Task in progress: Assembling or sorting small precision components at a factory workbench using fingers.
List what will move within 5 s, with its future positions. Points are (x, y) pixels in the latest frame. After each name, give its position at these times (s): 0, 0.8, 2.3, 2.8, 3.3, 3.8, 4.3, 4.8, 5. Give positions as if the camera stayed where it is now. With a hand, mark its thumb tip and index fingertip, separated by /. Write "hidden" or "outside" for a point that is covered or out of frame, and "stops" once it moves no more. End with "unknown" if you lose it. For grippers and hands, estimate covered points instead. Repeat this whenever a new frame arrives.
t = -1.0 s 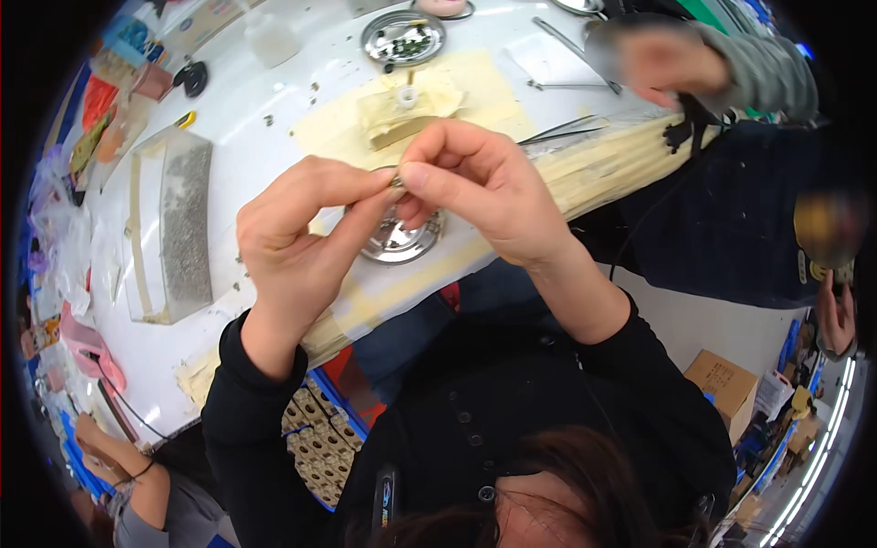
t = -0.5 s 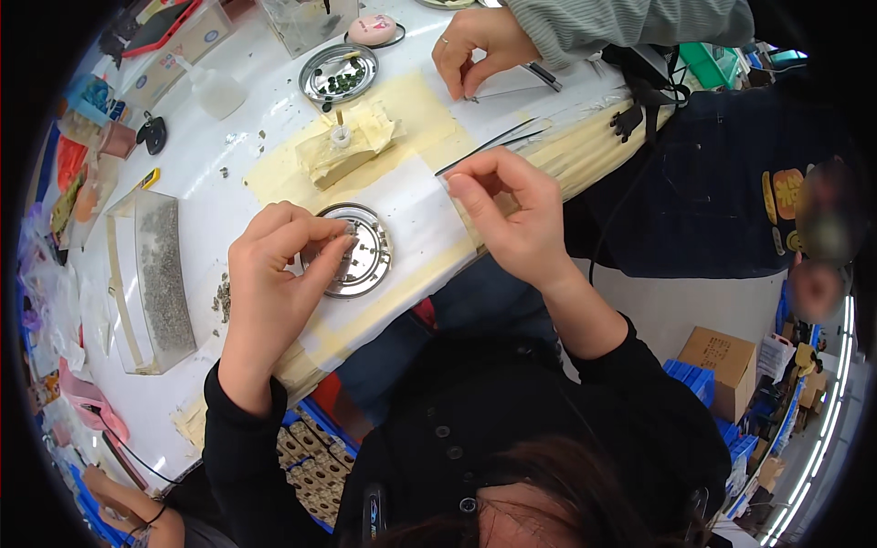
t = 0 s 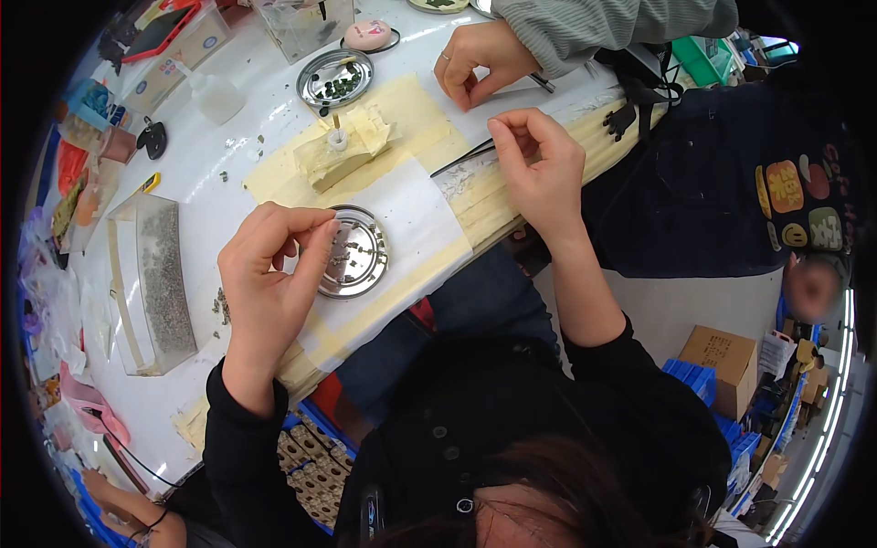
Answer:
left hand: (327, 228)/(323, 222) (324, 228)/(324, 221) (327, 224)/(327, 217) (319, 221)/(315, 210) (331, 234)/(329, 223) (326, 221)/(329, 212) (333, 233)/(345, 220) (327, 228)/(338, 216) (322, 225)/(333, 212)
right hand: (494, 128)/(500, 130) (466, 120)/(484, 110) (444, 176)/(444, 152) (432, 176)/(426, 167) (380, 232)/(378, 231) (359, 222)/(362, 216) (348, 219)/(339, 211) stops

